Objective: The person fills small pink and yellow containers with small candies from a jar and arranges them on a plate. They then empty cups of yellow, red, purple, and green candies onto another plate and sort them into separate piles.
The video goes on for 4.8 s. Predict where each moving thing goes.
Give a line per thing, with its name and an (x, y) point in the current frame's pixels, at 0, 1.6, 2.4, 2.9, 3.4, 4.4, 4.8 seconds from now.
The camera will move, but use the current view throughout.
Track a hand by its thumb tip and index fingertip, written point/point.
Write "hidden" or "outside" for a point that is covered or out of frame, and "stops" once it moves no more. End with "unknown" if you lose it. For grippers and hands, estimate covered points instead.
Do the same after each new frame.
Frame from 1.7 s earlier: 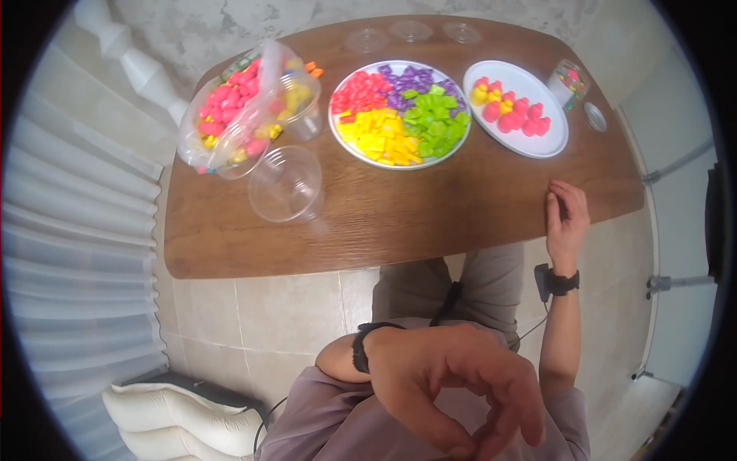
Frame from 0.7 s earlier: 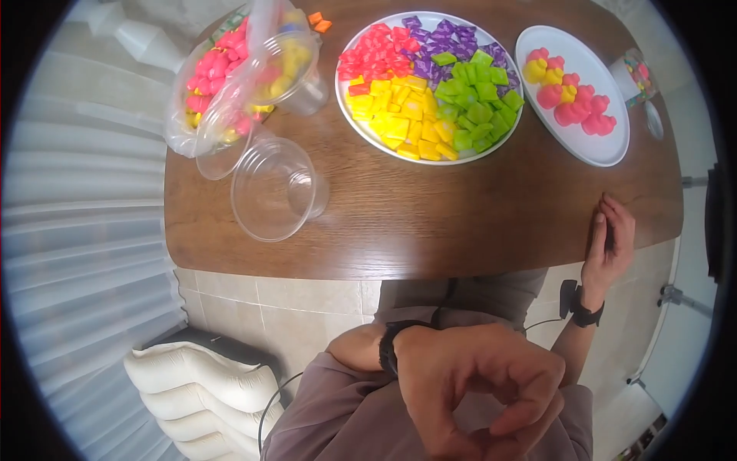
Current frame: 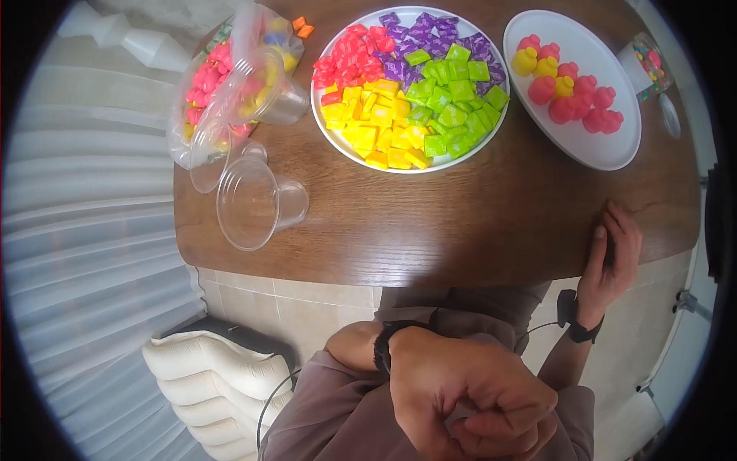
left hand: outside/(467, 426) outside/(445, 438) outside/(445, 427) outside/(443, 414) outside/(452, 419) outside/(446, 417) outside/(439, 410)

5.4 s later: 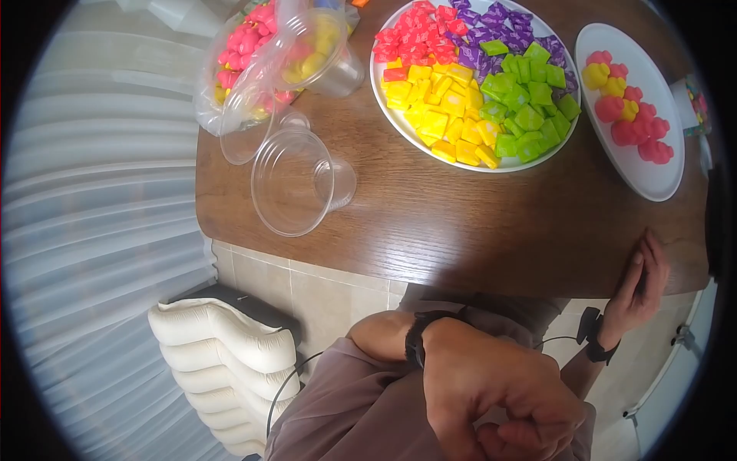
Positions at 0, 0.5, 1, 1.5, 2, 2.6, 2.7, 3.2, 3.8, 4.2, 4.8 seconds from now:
left hand: outside/(499, 434) outside/(502, 427) outside/(480, 432) outside/(502, 425) outside/(489, 432) outside/(474, 432) outside/(477, 430) outside/(482, 424) outside/(482, 430) outside/(493, 421) outside/(480, 423)

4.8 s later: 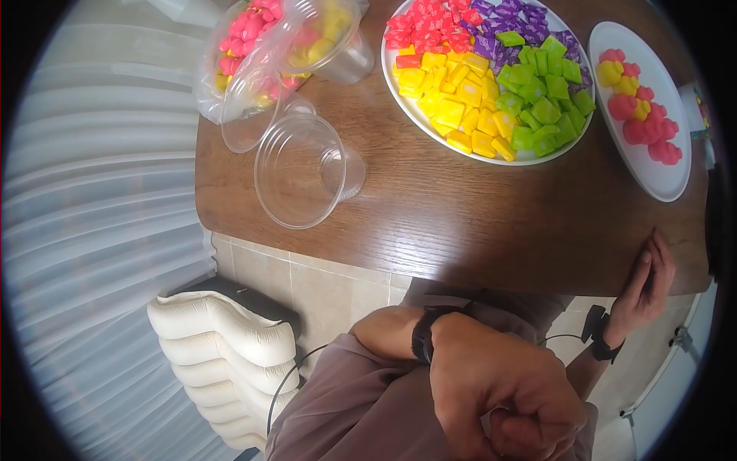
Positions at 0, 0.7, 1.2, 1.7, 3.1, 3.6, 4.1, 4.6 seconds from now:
left hand: outside/(502, 426) outside/(494, 426) outside/(504, 424) outside/(490, 435) outside (450, 437)/outside (584, 410)/(588, 403) (654, 229)/(652, 218)
right hand: (650, 252)/(651, 238) (650, 252)/(651, 238) (650, 252)/(651, 238) (650, 254)/(651, 238) (649, 252)/(651, 237) (649, 253)/(650, 242) (648, 255)/(651, 248) (677, 254)/(690, 229)

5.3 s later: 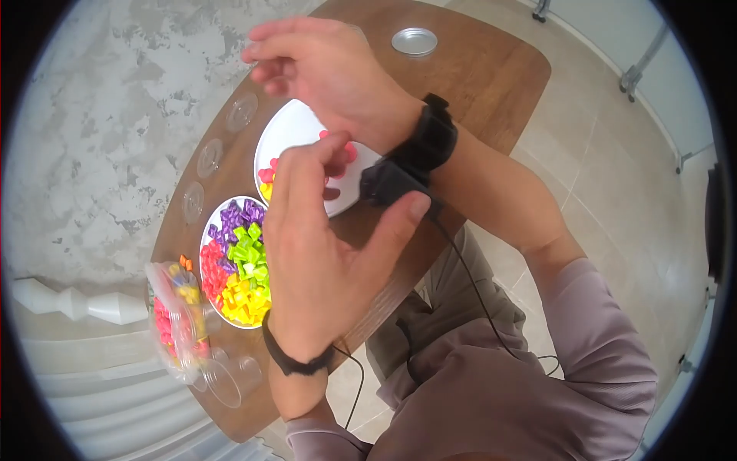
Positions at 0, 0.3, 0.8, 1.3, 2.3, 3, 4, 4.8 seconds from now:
left hand: (390, 191)/(352, 146) (356, 173)/(302, 140) (337, 184)/(274, 159) (347, 225)/(304, 197) (252, 183)/(258, 151) (86, 245)/(94, 239) (75, 288)/(74, 266) (95, 260)/(93, 231)
right hand: (254, 49)/(251, 42) (161, 47)/(162, 37) (142, 76)/(151, 62) (140, 46)/(150, 33) (184, 112)/(174, 93) (250, 333)/(197, 328) (264, 360)/(223, 359) (249, 345)/(222, 337)

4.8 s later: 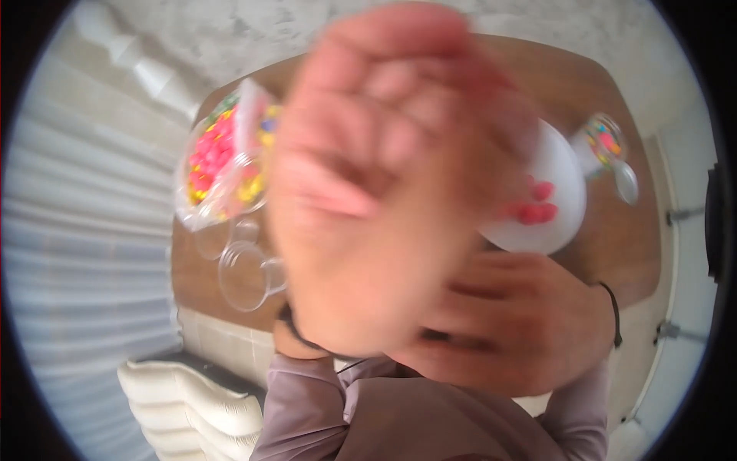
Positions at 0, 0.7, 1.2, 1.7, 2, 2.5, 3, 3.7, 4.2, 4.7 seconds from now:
small pink container body: (608, 141) (608, 141) (608, 141) (608, 141) (608, 141) (610, 147) (642, 151) (566, 222) (581, 211) (586, 209)
round pink container cap: hidden hidden hidden hidden hidden hidden hidden (570, 228) (576, 223) (618, 178)
left hand: (443, 121)/(458, 49) (492, 164)/(476, 148) (516, 194)/(508, 172) (520, 220)/(523, 195) (530, 228)/(537, 201) (536, 240)/(539, 214) (541, 244)/(541, 220) (572, 226)/(565, 216) (579, 200)/(574, 203) (582, 194)/(576, 196)
right hand: (439, 361)/(421, 340) (554, 225)/(561, 208) (555, 223)/(560, 202) (550, 219)/(549, 200) (588, 184)/(593, 169) (602, 150)/(608, 135) (634, 152)/(635, 143) (556, 241)/(560, 211) (565, 239)/(579, 209) (611, 188)/(622, 166)

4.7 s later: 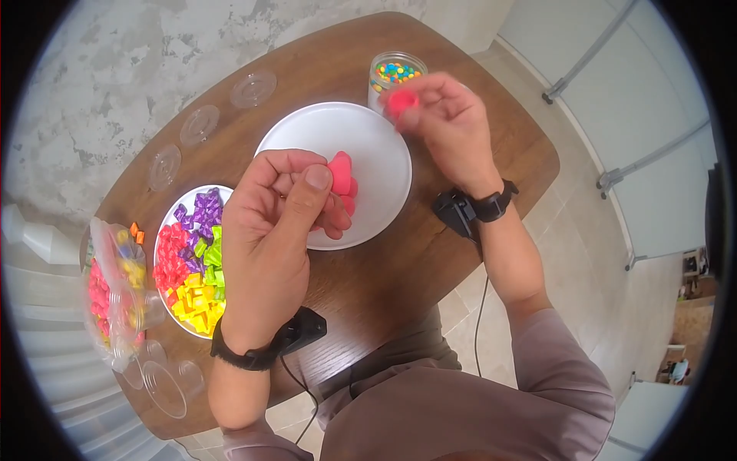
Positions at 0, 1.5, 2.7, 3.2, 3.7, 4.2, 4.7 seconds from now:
clear jar of small candies: (395, 78) (395, 78) (395, 78) (396, 92) (410, 95) (361, 117) (346, 129)
small pink container body: (340, 173) (343, 189) (380, 288) (387, 290) (391, 290) stops
round pink container cap: (402, 104) (378, 144) (375, 304) stops
left hand: (314, 165)/(324, 168) (309, 168)/(351, 173) (371, 274)/(395, 286) (373, 272)/(402, 290) unknown
right hand: (399, 120)/(400, 89) (387, 149)/(367, 131) (424, 75)/(422, 63) (395, 91)/(414, 82) (402, 98)/(431, 69) (361, 124)/(376, 73) (355, 106)/(354, 103)

